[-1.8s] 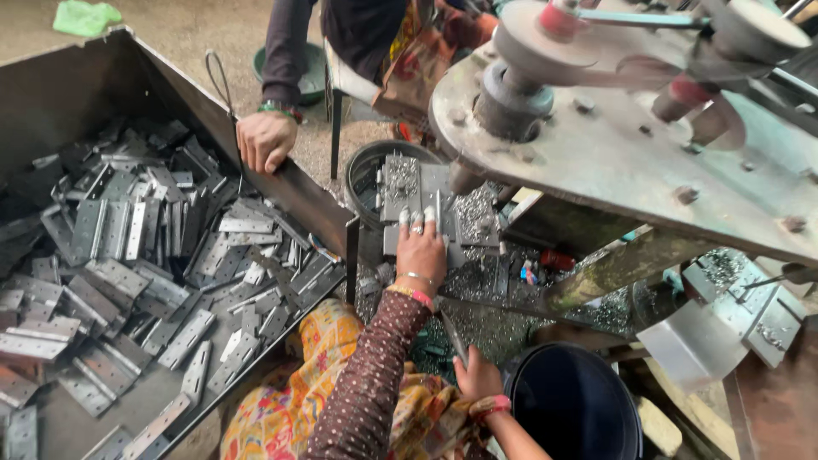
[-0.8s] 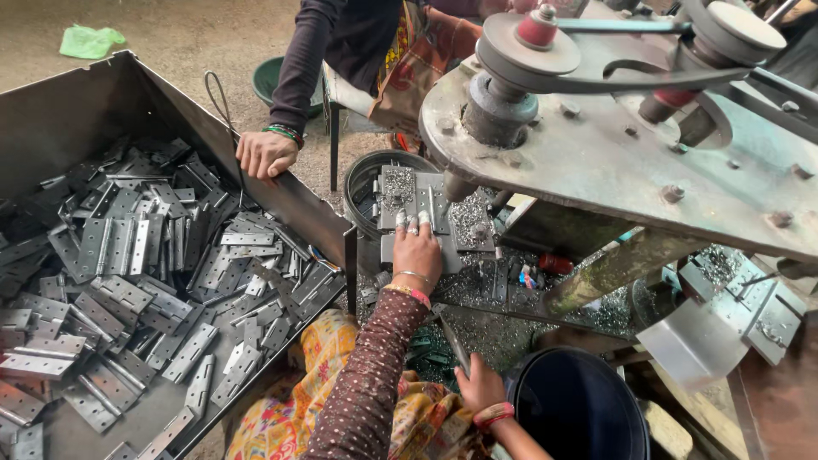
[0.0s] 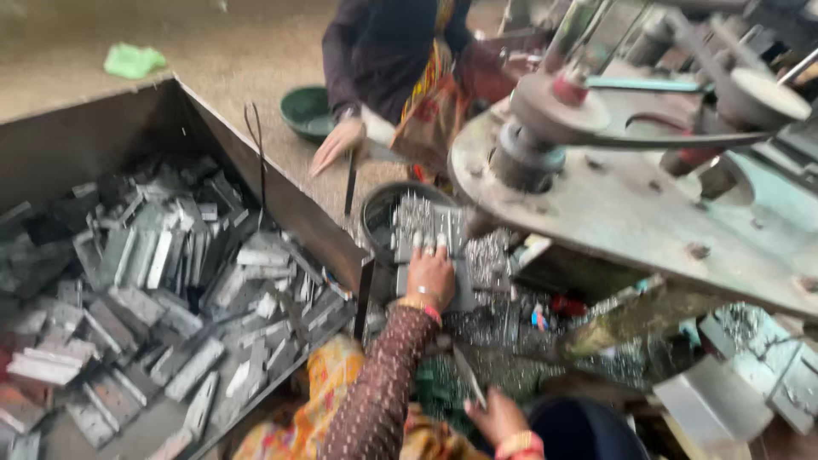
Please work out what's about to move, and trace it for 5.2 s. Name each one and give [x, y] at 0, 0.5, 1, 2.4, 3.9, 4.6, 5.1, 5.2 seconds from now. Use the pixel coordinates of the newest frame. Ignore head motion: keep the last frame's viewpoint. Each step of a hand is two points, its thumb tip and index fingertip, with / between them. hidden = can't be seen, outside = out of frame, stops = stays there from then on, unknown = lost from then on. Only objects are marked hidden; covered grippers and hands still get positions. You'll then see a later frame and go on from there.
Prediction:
metal machine lever handle: [468, 374] [488, 369] [502, 366] [469, 366] [471, 365] [462, 379] [477, 354] [478, 353]
steel hinge: hidden hidden [174, 271] [446, 265] [445, 242] [446, 231] [455, 297] [461, 301]
left hand: [447, 263]/[445, 255] [372, 297]/[368, 284] [184, 278]/[170, 270] [452, 290]/[445, 279] [448, 273]/[443, 265] [447, 262]/[445, 258] [460, 326]/[455, 306] [464, 331]/[463, 313]
right hand: [464, 398]/[482, 393] [483, 387]/[496, 377] [514, 352]/[528, 341] [471, 385]/[483, 374] [472, 396]/[489, 393] [463, 402]/[479, 398] [489, 359]/[505, 341] [493, 357]/[509, 339]

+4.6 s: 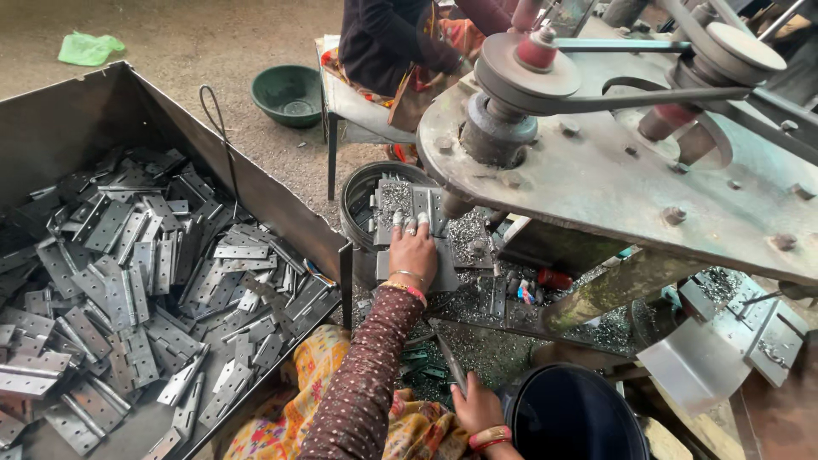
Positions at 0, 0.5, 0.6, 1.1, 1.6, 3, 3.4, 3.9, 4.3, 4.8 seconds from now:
metal machine lever handle: [451, 360] [463, 337] [465, 335] [458, 337] [455, 338] [453, 354] [459, 356] [488, 340] [485, 339] [466, 339]
steel hinge: [429, 212] [444, 281] [451, 285] [436, 252] [430, 250] [430, 222] [438, 214] stops
steel hinge: hidden hidden hidden hidden hidden hidden hidden hidden [139, 362] [303, 272]
left hand: [429, 244]/[428, 240] [444, 310]/[438, 290] [448, 316]/[446, 297] [443, 272]/[427, 249] [432, 278]/[427, 258] [430, 260]/[427, 252] [437, 257]/[437, 252] [203, 340]/[156, 337] [158, 359]/[145, 355] [295, 289]/[285, 272]
right hand: [453, 383]/[469, 377] [475, 341]/[491, 322] [479, 339]/[495, 320] [480, 343]/[494, 327] [466, 359]/[478, 346] [451, 382]/[470, 374] [459, 381]/[475, 368] [485, 361]/[501, 347] [484, 359]/[499, 347] [466, 361]/[482, 351]

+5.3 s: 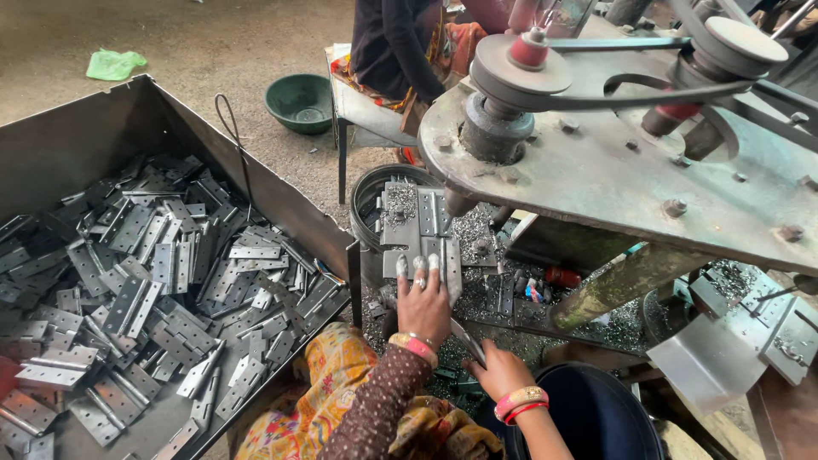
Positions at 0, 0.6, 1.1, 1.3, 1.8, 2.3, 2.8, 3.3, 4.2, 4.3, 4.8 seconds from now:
metal machine lever handle: [465, 340] [463, 343] [466, 346] [462, 361] [465, 363] [463, 347] [463, 348] [466, 348] [470, 338] stops
steel hinge: [442, 262] [433, 251] [436, 239] [435, 236] [436, 227] [435, 223] [435, 214] [437, 212] [448, 261] stops
left hand: [441, 296]/[438, 280] [439, 276]/[433, 268] [441, 268]/[433, 259] [438, 262]/[432, 253] [437, 252]/[433, 246] [438, 254]/[430, 253] [437, 249]/[432, 247] [439, 245]/[434, 242] [457, 291]/[452, 286] [453, 275]/[450, 266] [453, 293]/[441, 274]
right hand: [465, 363]/[484, 354] [464, 367]/[483, 359] [469, 375]/[485, 368] [464, 379]/[479, 373] [468, 378]/[481, 373] [466, 374]/[480, 370] [467, 376]/[485, 371] [469, 380]/[486, 375] [479, 347]/[494, 331] stops

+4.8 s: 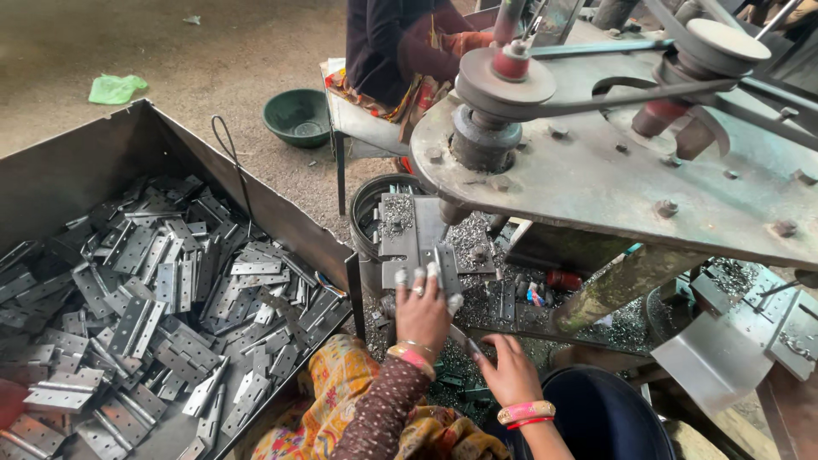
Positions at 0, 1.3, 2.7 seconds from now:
steel hinge: [438, 270] [427, 240] [427, 218]
left hand: [447, 297]/[434, 278] [432, 262]/[427, 254] [260, 314]/[241, 305]
right hand: [477, 353]/[486, 338] [467, 384]/[483, 379] [468, 372]/[481, 364]

